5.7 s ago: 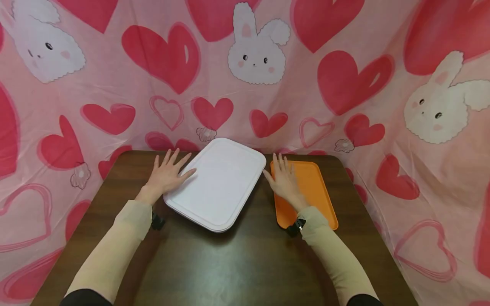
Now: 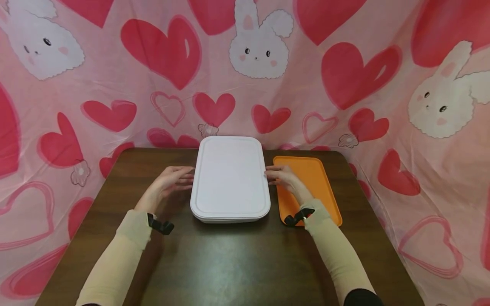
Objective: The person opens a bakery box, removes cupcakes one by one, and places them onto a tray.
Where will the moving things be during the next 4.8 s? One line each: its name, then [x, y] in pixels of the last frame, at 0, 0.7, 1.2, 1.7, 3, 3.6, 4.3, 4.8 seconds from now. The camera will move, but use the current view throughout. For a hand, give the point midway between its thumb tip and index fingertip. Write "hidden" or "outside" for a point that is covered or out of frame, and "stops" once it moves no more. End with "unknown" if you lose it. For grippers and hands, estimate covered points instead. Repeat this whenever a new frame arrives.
white box lid: [230, 175] [232, 174] [230, 173] [230, 171] [212, 174] [194, 175] [179, 175] [168, 175]
left hand: [190, 169] [195, 170] [193, 170] [193, 169] [173, 174] [154, 174] [139, 172] [130, 173]
right hand: [265, 171] [266, 170] [265, 169] [266, 167] [249, 167] [232, 166] [218, 169] [207, 168]

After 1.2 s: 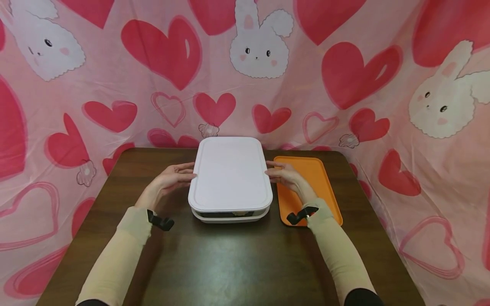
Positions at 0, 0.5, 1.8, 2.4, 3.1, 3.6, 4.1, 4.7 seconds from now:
white box lid: [230, 173] [230, 171] [212, 174] [195, 175] [179, 175] [169, 175] [159, 173] [150, 174]
left hand: [193, 170] [193, 169] [173, 174] [154, 174] [139, 172] [130, 173] [125, 169] [118, 176]
right hand: [265, 169] [266, 167] [249, 167] [232, 166] [218, 169] [207, 168] [198, 164] [183, 169]

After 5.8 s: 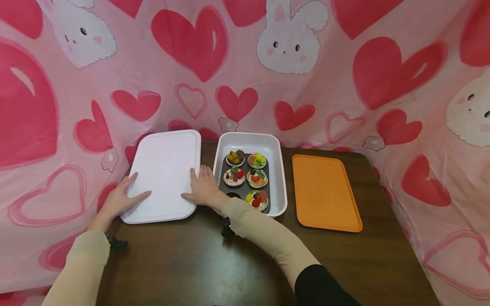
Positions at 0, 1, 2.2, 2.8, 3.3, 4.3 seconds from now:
left hand: [139, 182] [144, 187] [146, 187] [177, 182] [206, 192] [220, 196]
right hand: [185, 181] [188, 190] [189, 185] [205, 162] [236, 156] [255, 158]

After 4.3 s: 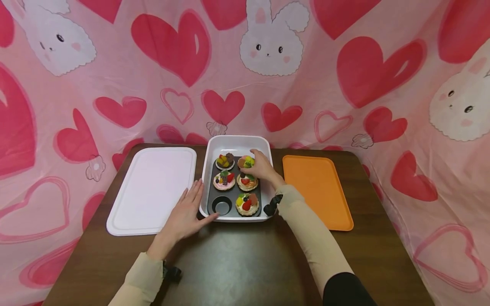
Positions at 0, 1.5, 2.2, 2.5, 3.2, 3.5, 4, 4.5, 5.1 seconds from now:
cupcake with yellow and green topping: [247, 163] [246, 163] [247, 162] [247, 157] [249, 154] [251, 155] [256, 157] [262, 159] [273, 162]
right hand: [245, 160] [245, 165] [245, 164] [245, 158] [247, 156] [248, 156] [254, 157] [261, 158] [273, 161]

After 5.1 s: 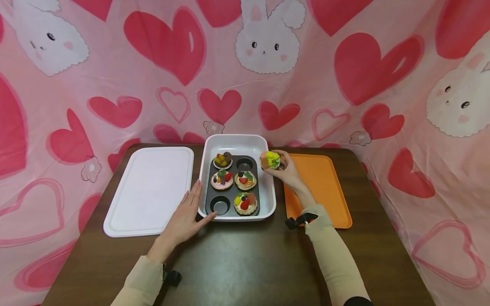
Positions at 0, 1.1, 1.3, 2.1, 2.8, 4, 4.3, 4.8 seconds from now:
cupcake with yellow and green topping: [270, 161] [290, 162] [295, 163] [314, 164] [321, 163] stops
right hand: [271, 160] [293, 164] [297, 164] [315, 165] [323, 164] stops

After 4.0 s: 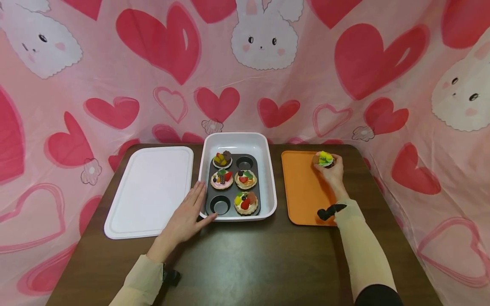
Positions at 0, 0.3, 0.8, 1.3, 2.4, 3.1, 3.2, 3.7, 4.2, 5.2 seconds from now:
right hand: [326, 160] [326, 160] [326, 161] [329, 164] [319, 162] [271, 172] [264, 174] [242, 176] stops

